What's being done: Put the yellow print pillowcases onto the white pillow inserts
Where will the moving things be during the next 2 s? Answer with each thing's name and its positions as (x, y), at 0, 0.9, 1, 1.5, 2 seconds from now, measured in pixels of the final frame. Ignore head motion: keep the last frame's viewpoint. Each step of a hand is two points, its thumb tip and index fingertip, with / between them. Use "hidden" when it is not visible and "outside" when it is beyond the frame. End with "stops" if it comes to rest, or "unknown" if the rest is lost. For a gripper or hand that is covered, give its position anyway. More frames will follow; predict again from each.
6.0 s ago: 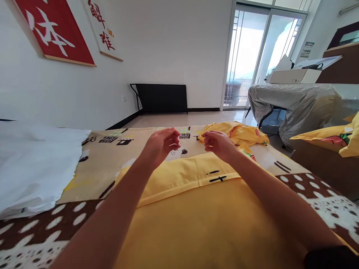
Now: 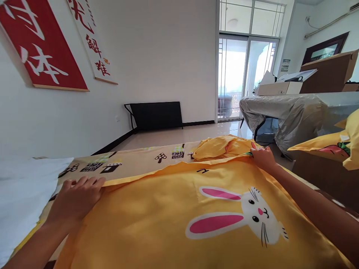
left hand: (98, 186)/(98, 191) (188, 181)/(187, 182) (177, 183)/(178, 183) (139, 191)/(138, 192) (136, 191)/(137, 191)
right hand: (252, 154)/(253, 154) (197, 180)/(194, 180) (207, 178)/(203, 176) (230, 169)/(228, 169) (235, 164)/(235, 160)

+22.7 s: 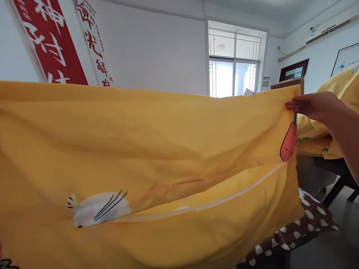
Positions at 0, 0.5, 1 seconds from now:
yellow carrot-print pillowcase: (151, 176) (180, 183) (198, 190)
right hand: (295, 97)/(291, 102) (250, 131)/(249, 131) (230, 161)/(231, 156)

